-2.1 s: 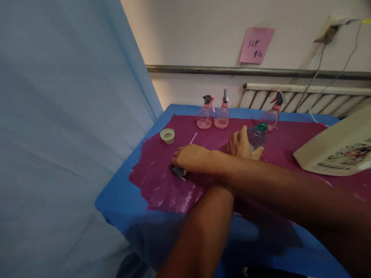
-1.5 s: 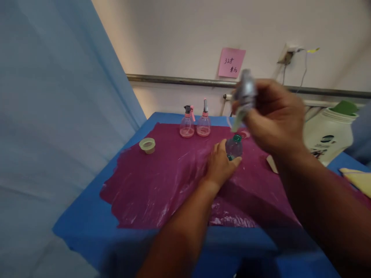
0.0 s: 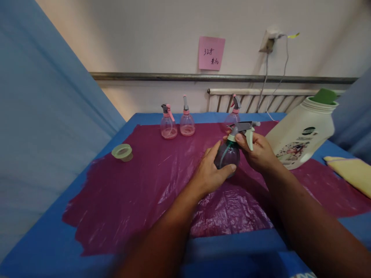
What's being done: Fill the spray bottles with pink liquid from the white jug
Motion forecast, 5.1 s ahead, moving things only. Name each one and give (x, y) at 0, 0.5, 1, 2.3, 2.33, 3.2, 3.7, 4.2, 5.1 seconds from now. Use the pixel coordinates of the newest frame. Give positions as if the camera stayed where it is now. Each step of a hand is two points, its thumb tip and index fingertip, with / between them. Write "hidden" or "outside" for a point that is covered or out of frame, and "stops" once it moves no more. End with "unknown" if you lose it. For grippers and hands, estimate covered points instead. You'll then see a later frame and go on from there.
green translucent spray bottle: (227, 157) (227, 166) (228, 172) (229, 161) (229, 161) (226, 160) stops
grey and pale green spray head: (243, 129) (244, 132) (248, 134) (239, 139) (237, 140) (234, 136) (229, 136) stops
left hand: (234, 167)/(223, 140) (238, 169)/(234, 146) (238, 172)/(238, 153) (235, 171)/(225, 143) (235, 172)/(225, 141) (236, 170)/(223, 137) (235, 170)/(226, 142) (235, 169)/(226, 140) (232, 169)/(223, 139)
right hand: (234, 136)/(229, 139) (236, 140)/(230, 142) (242, 143)/(233, 144) (231, 147)/(233, 142) (230, 147)/(232, 142) (232, 141)/(229, 127) (229, 146)/(230, 127) (230, 144)/(230, 124) (231, 146)/(228, 127)

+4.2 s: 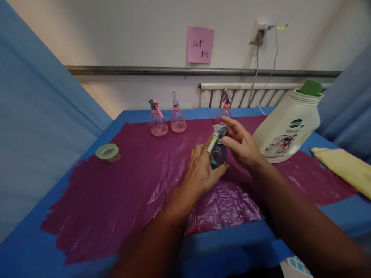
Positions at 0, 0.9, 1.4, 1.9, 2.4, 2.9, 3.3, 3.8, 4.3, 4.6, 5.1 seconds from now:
green translucent spray bottle: (219, 156) (217, 155) (218, 153) (211, 136) (206, 123) stops
grey and pale green spray head: (219, 132) (218, 133) (218, 134) (211, 113) (207, 100) stops
pink translucent spray bottle: (178, 121) (178, 121) (178, 121) (178, 121) (178, 121) (178, 121) (187, 122) (208, 148) (209, 151) stops
grey and pink spray head: (175, 100) (175, 100) (175, 100) (175, 100) (175, 100) (176, 102) (187, 97) (206, 122) (212, 134) (212, 134) (216, 133)
left hand: (225, 166)/(216, 137) (223, 165)/(213, 136) (222, 165)/(214, 139) (216, 160)/(212, 142) (217, 162)/(215, 150) (215, 162)/(215, 159) (215, 158)/(215, 152) (214, 157)/(200, 139) unknown

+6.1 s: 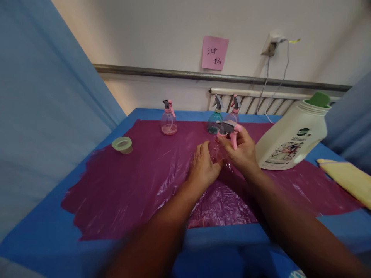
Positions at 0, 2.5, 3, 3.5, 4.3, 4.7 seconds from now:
pink translucent spray bottle: (216, 152) (210, 151) (207, 149) (207, 150) (209, 153) (210, 151)
grey and pink spray head: (229, 129) (129, 198) stops
white jug with green spout: (293, 137) (293, 137) (280, 136) (275, 134) (270, 136) (257, 134)
left hand: (223, 160)/(211, 142) (217, 159)/(206, 140) (217, 156)/(204, 138) (218, 156)/(206, 139) (219, 159)/(209, 142) (220, 160)/(209, 141)
right hand: (218, 138)/(225, 124) (344, 120)/(365, 109) (302, 132)/(312, 120) (295, 130)/(289, 133) (296, 132)/(293, 127) (280, 125)/(276, 123)

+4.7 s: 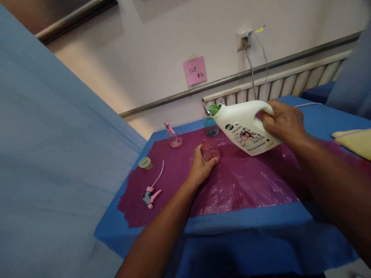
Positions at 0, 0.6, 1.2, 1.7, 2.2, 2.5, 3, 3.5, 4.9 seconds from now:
pink translucent spray bottle: (210, 153) (200, 155) (190, 157) (183, 147) stops
white jug with green spout: (246, 127) (263, 125) (248, 131) (242, 135) (238, 137) (236, 137) (235, 137) stops
right hand: (263, 114)/(262, 112) (275, 110)/(276, 111) (252, 115)/(255, 116) (247, 118)/(250, 116) (243, 118)/(246, 118) (241, 119)/(244, 119) (238, 120)/(242, 119) (236, 121)/(241, 120) (234, 123)/(239, 121)

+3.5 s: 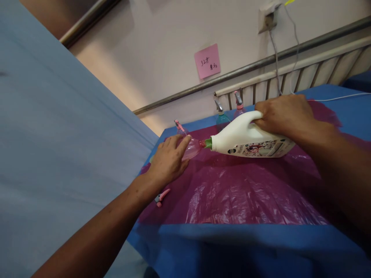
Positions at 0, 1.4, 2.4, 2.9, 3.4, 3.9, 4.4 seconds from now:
pink translucent spray bottle: (191, 148) (192, 148) (193, 147) (195, 147) (195, 147) (198, 146) (202, 145)
left hand: (186, 158)/(191, 138) (184, 158)/(193, 138) (183, 156)/(195, 137) (183, 155)/(195, 138) (183, 153)/(197, 137) (184, 147)/(202, 136) (189, 144)/(207, 137)

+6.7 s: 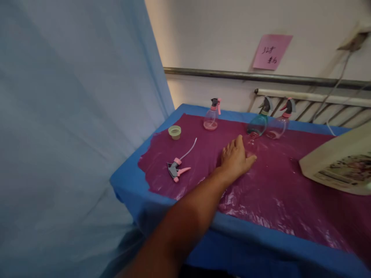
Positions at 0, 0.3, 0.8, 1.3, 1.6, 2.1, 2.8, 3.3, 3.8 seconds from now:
grey and pink spray head: (175, 170) (175, 170) (174, 172) (272, 107) (327, 97) (264, 127) (257, 127) (261, 127) (258, 127)

